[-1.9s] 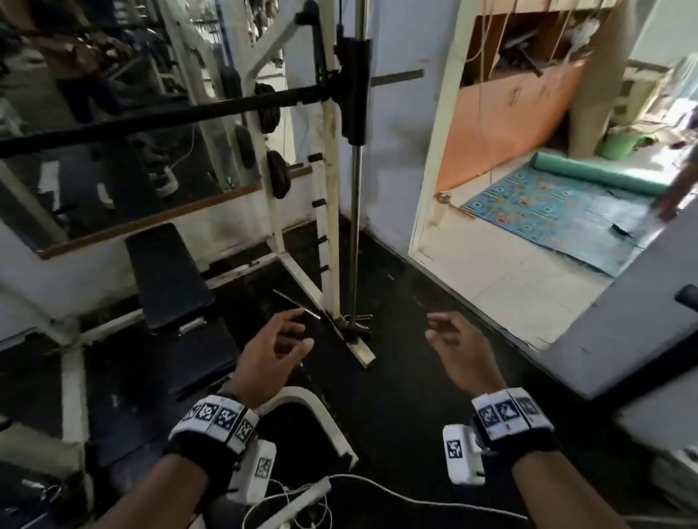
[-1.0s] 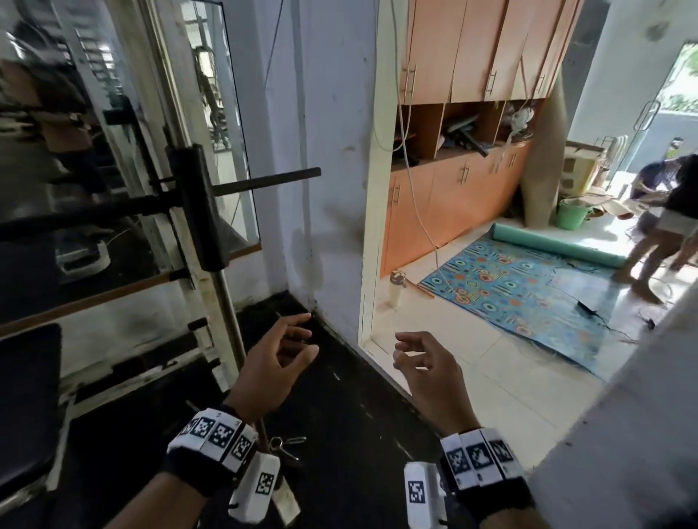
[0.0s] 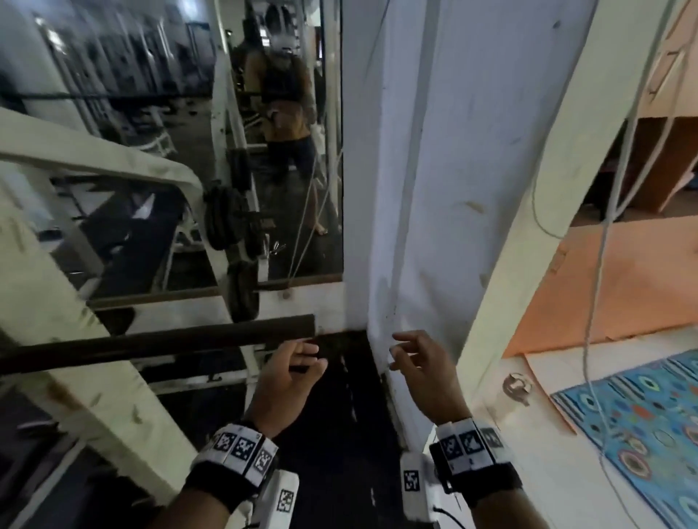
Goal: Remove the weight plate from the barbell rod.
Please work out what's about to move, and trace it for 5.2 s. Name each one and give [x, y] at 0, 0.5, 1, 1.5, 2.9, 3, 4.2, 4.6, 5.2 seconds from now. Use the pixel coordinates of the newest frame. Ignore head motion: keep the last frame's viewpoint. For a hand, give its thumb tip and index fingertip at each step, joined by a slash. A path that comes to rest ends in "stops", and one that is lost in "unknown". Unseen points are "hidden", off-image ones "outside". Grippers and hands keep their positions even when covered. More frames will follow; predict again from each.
large black weight plate with grip slots: [246, 290] [246, 290] [246, 290] [246, 290] [246, 282] [246, 281] [273, 281] [275, 285] [276, 286]
left hand: [322, 361]/[317, 336] [293, 299]/[282, 283] [265, 298]/[255, 285] [265, 280]/[253, 276] [250, 293]/[239, 294] [250, 293]/[238, 294] [280, 294]/[264, 292] [281, 290]/[266, 268] [279, 279]/[266, 268]
right hand: [394, 347]/[392, 338] [333, 258]/[329, 251] [292, 245]/[288, 243] [282, 245]/[279, 244] unknown

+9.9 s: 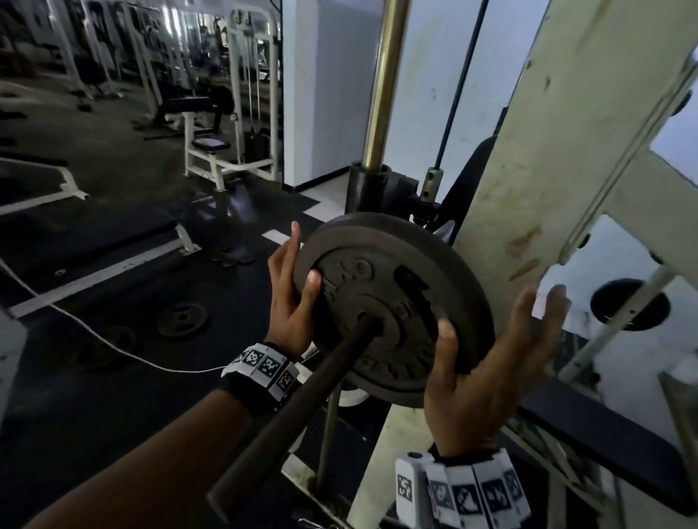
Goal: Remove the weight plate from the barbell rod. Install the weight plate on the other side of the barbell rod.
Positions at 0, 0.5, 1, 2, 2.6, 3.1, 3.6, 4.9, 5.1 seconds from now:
large black weight plate with grip slots: [387, 312] [409, 280] [407, 280] hidden hidden hidden hidden hidden hidden
left hand: [318, 271]/[294, 224] [354, 243]/[333, 201] [347, 258]/[313, 222] outside outside outside outside outside outside
right hand: [450, 318]/[528, 290] [472, 287]/[553, 277] [475, 295]/[552, 278] outside outside outside outside unknown

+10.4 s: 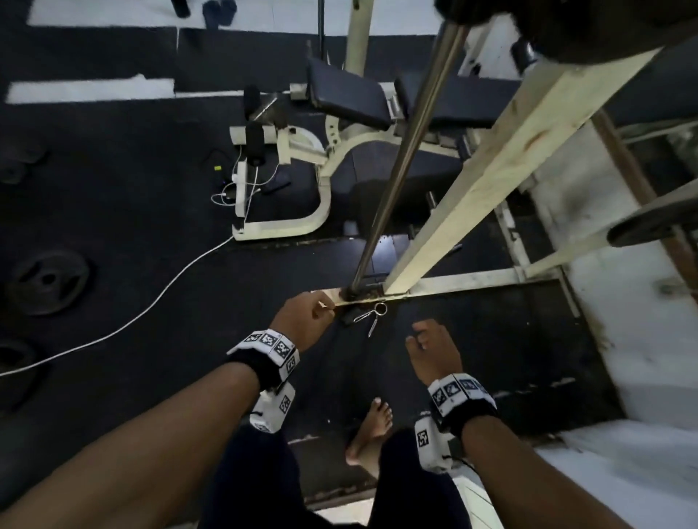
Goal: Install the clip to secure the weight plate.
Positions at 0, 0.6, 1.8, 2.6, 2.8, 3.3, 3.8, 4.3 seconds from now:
metal spring clip: [373, 316] [373, 316] [372, 315] [432, 314] [515, 334] outside outside outside
short black sleeve tube: [351, 316] [351, 316] [341, 320] [366, 276] [438, 271] outside outside outside
left hand: [331, 315]/[333, 312] [331, 327]/[329, 324] [347, 326]/[344, 318] [367, 301]/[366, 275] [428, 313]/[434, 275] outside outside outside
right hand: [407, 341]/[411, 331] [359, 331]/[374, 338] [368, 320]/[378, 324] [425, 310]/[414, 316] [469, 330]/[477, 336] outside outside outside

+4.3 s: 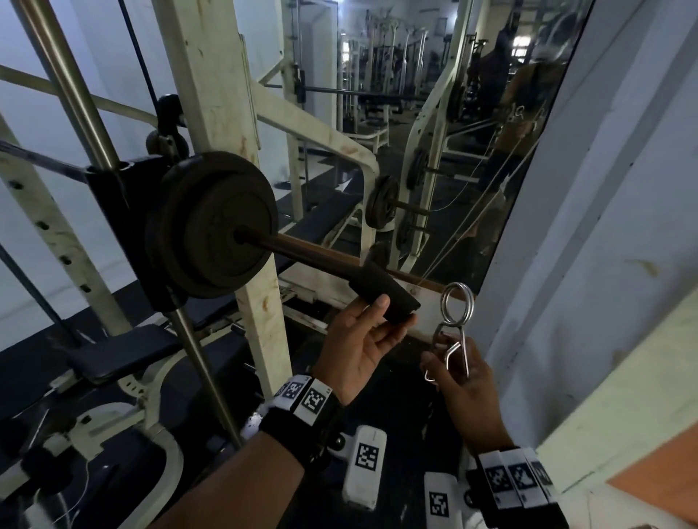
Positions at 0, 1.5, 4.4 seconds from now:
metal spring clip: [450, 329] [396, 306] hidden
short black sleeve tube: [384, 292] [271, 243] [301, 248]
left hand: [381, 301]/[392, 290] [269, 239]/[276, 239] unknown
right hand: [425, 356]/[432, 344] [403, 324]/[390, 326] unknown

